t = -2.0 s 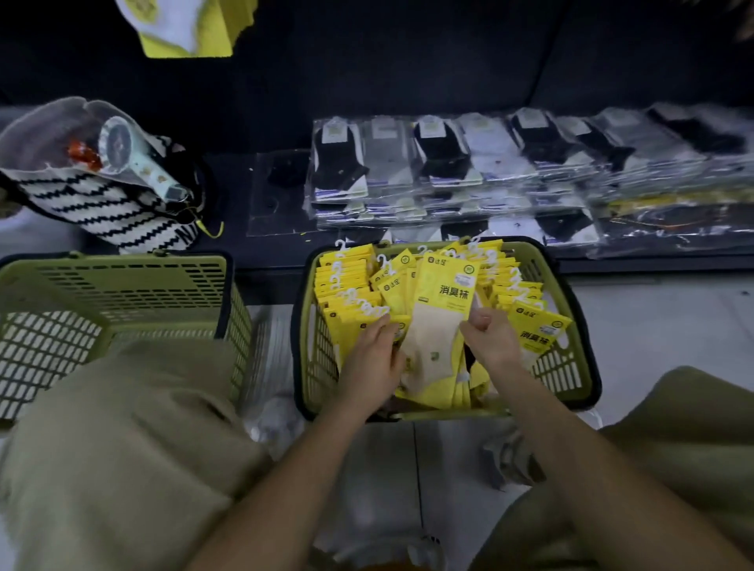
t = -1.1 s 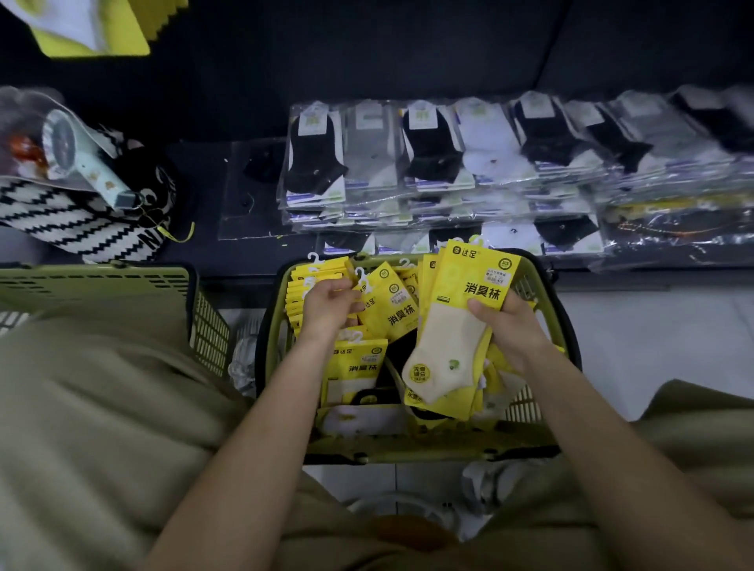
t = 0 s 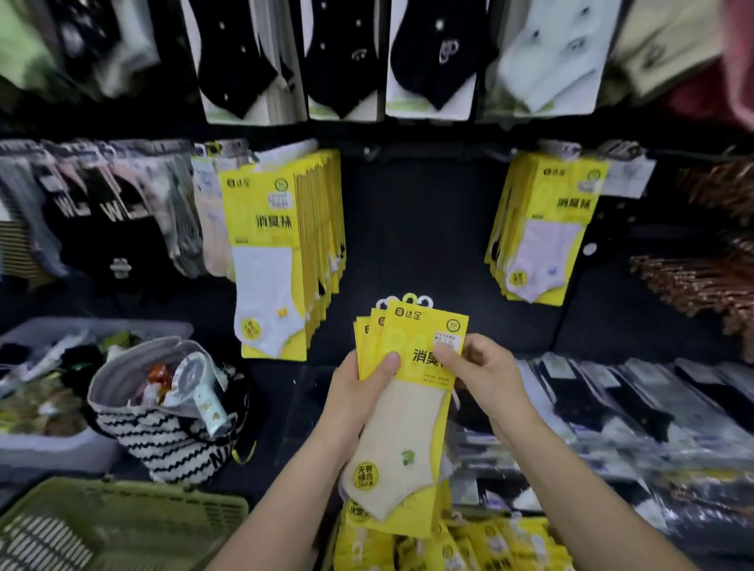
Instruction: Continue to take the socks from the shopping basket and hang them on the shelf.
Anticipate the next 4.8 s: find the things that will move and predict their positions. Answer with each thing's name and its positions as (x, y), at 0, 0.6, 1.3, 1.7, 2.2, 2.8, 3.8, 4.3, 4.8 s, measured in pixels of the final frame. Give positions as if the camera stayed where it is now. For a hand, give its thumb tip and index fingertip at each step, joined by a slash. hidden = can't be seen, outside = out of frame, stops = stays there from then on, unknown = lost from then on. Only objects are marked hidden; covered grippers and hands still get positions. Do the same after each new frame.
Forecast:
cream socks with green motif on yellow card: (406, 414) (413, 309) (383, 281) (369, 255) hidden hidden hidden hidden hidden
plain gray socks on yellow card: hidden (338, 323) (254, 291) (302, 295) (385, 285) (377, 264) hidden hidden hidden
lilac socks with blue motif on yellow card: hidden hidden hidden hidden (287, 289) (288, 293) (371, 271) (369, 176) hidden
pale blue-white socks on yellow card: hidden hidden hidden hidden hidden hidden (319, 321) (376, 321) (394, 292)
left hand: (400, 356)/(395, 349) (335, 250)/(336, 246) (254, 210)/(245, 187) (301, 209)/(297, 203) (256, 203)/(269, 193) (265, 206)/(284, 216) (255, 218)/(276, 229) (334, 218)/(344, 229) (348, 257)/(347, 234)
right hand: (434, 349)/(440, 347) (422, 233)/(416, 230) (393, 190)/(391, 204) (355, 186)/(367, 187) (409, 181)/(410, 182) (397, 182)/(414, 181) (396, 184)/(400, 194) (380, 208)/(372, 208) (395, 188)/(388, 195)

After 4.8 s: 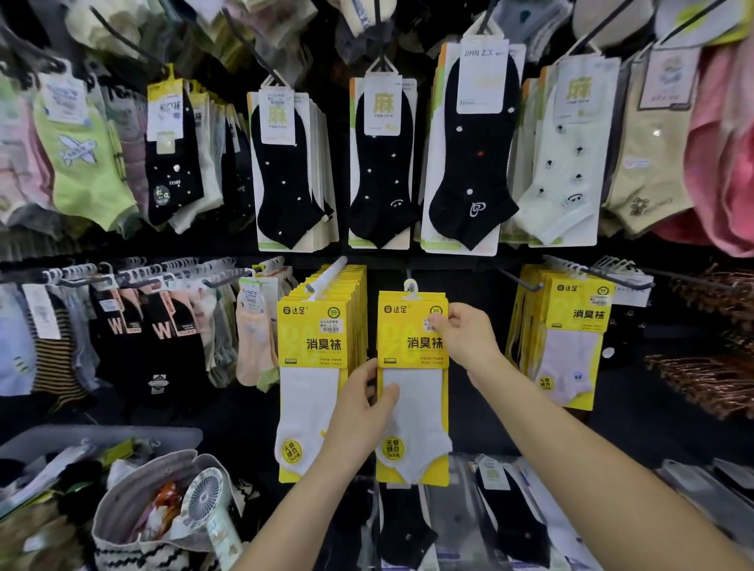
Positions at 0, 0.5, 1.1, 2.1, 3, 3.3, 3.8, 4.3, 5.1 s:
pale blue-white socks on yellow card: (412, 392) (408, 337) (408, 337) (408, 337) (408, 337) (408, 337) (408, 337) (408, 337) hidden
black socks on yellow card: hidden hidden outside outside outside outside (447, 524) (419, 484) (403, 386)
lilac socks with blue motif on yellow card: hidden hidden hidden hidden outside outside (393, 514) (367, 484) (294, 454)
left hand: (396, 381)/(396, 359) (410, 500)/(389, 465) outside outside outside (451, 535)/(444, 519) (422, 462)/(419, 445) (389, 420)/(389, 408) (281, 382)/(285, 373)
right hand: (432, 311)/(427, 318) (465, 418)/(470, 413) outside outside outside (486, 463)/(489, 465) (457, 379)/(457, 389) (429, 345)/(428, 341) (418, 279)/(411, 274)

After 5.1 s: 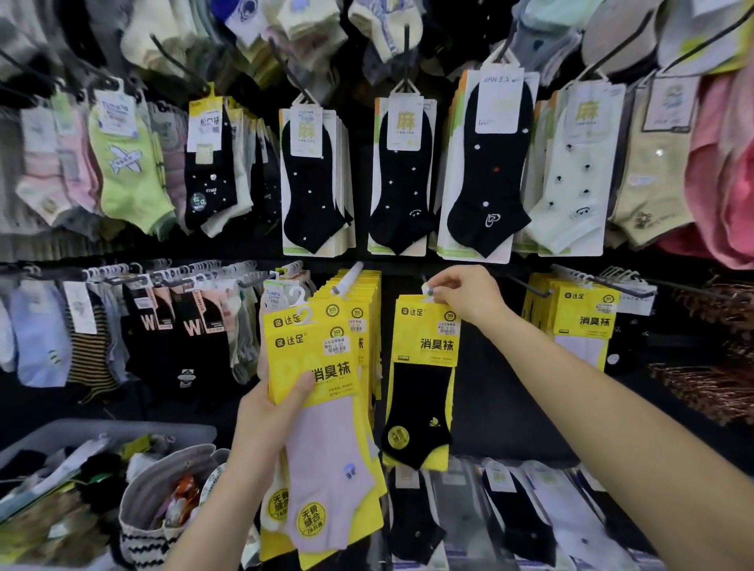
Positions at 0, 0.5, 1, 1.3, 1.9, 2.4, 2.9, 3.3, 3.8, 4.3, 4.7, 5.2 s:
black socks on yellow card: (422, 383) (450, 398) hidden hidden hidden hidden hidden hidden hidden hidden hidden hidden
lilac socks with blue motif on yellow card: (323, 441) (401, 446) (432, 416) (438, 398) (448, 384) hidden hidden hidden hidden hidden hidden hidden
gray socks with red motif on yellow card: hidden hidden (378, 415) (351, 414) (401, 422) (454, 403) (428, 393) (449, 396) hidden hidden hidden hidden
plain white socks on yellow card: hidden hidden (352, 498) (301, 494) (346, 484) (375, 428) (342, 426) (395, 425) (429, 421) (429, 418) (426, 384) (441, 381)
black socks on yellow card: hidden hidden hidden hidden hidden hidden hidden hidden hidden (370, 442) (338, 428) (378, 426)
left hand: (312, 375)/(313, 368) (392, 377)/(388, 374) (361, 365)/(371, 371) (318, 372)/(330, 378) (373, 369)/(383, 376) (354, 359)/(366, 361) (325, 361)/(336, 357) (385, 357)/(392, 358) (404, 360)/(406, 359) (401, 366)/(401, 362) (334, 373)/(337, 364) (383, 372)/(386, 367)
right hand: (435, 284)/(429, 279) (393, 348)/(425, 331) (455, 314)/(454, 311) (447, 301)/(445, 301) (419, 320)/(430, 319) (468, 311)/(470, 315) (443, 316)/(446, 321) (428, 323)/(437, 321) (444, 334)/(454, 330) (443, 304)/(441, 310) (433, 279)/(432, 284) (419, 296)/(417, 305)

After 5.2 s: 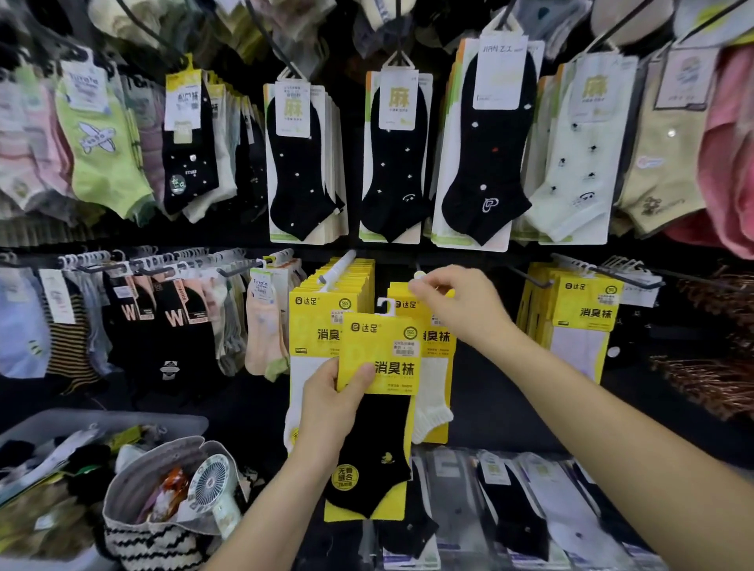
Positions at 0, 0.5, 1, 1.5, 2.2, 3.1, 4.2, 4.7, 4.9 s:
plain white socks on yellow card: (434, 377) (448, 404) hidden hidden hidden hidden hidden hidden hidden
black socks on yellow card: (372, 418) (417, 378) (416, 374) (406, 373) stops
left hand: (372, 367)/(376, 362) (410, 352)/(406, 330) (418, 372)/(396, 334) (419, 527)/(395, 487) outside outside outside outside outside
right hand: (411, 286)/(409, 296) (437, 271)/(433, 278) (425, 273)/(425, 275) (484, 469)/(485, 464) outside outside outside outside outside

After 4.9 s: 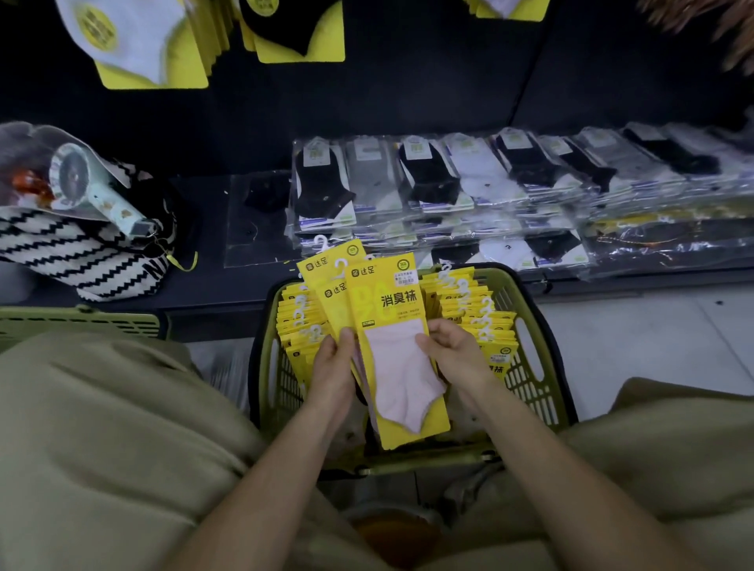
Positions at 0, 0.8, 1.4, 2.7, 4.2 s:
pale pink socks on yellow card: (398, 350) (391, 364) (385, 352) hidden hidden
cream socks with green motif on yellow card: (467, 398) (470, 387) (458, 385) (441, 382) (334, 92)
bunch of yellow-carded sock packs: (332, 294) (372, 273) (375, 271) hidden (245, 65)
left hand: (350, 329)/(358, 326) (382, 344)/(375, 331) (379, 342)/(371, 325) (435, 363)/(412, 348) (312, 40)/(275, 12)
right hand: (416, 337)/(412, 334) (492, 362)/(498, 336) (471, 358)/(472, 339) (434, 361)/(442, 341) outside

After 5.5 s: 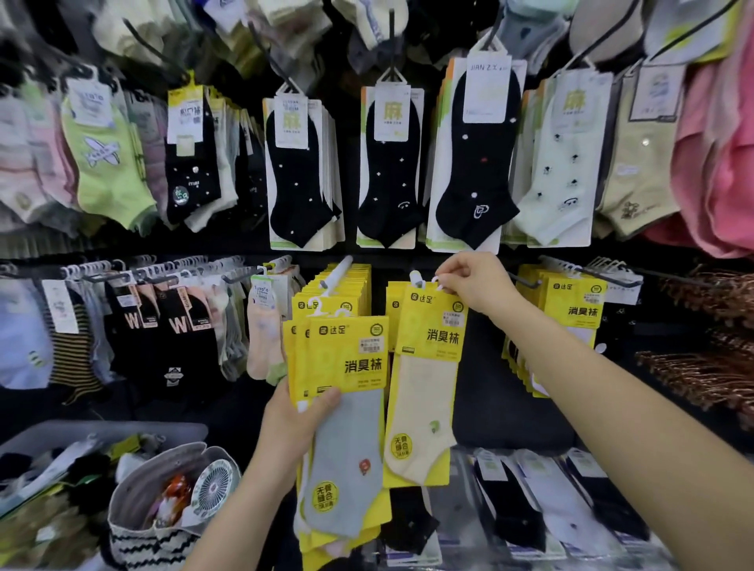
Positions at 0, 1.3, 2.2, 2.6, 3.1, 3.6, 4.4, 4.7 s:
pale pink socks on yellow card: hidden hidden hidden hidden hidden (352, 450) (381, 433) (419, 430)
cream socks with green motif on yellow card: (424, 386) (410, 296) hidden hidden hidden hidden hidden hidden
gray socks with red motif on yellow card: (345, 430) (414, 419) (413, 366) (442, 392) hidden hidden hidden hidden
white butterfly socks on yellow card: hidden hidden (335, 430) (392, 423) (421, 421) (434, 375) (438, 396) hidden
bunch of yellow-carded sock packs: (300, 412) (372, 359) (292, 369) (347, 358) (381, 344) (339, 333) (355, 311) (364, 329)
left hand: (339, 387)/(325, 369) (393, 367)/(389, 353) (317, 371)/(323, 361) (379, 360)/(376, 352) (398, 364)/(399, 356) (330, 374)/(338, 368) (364, 351)/(366, 345) (387, 360)/(380, 345)
right hand: (438, 275)/(434, 274) (432, 290)/(431, 300) (427, 276)/(432, 281) (399, 316)/(407, 316) (434, 301)/(434, 312) (436, 267)/(430, 275) (388, 329)/(408, 323) (418, 327)/(431, 320)

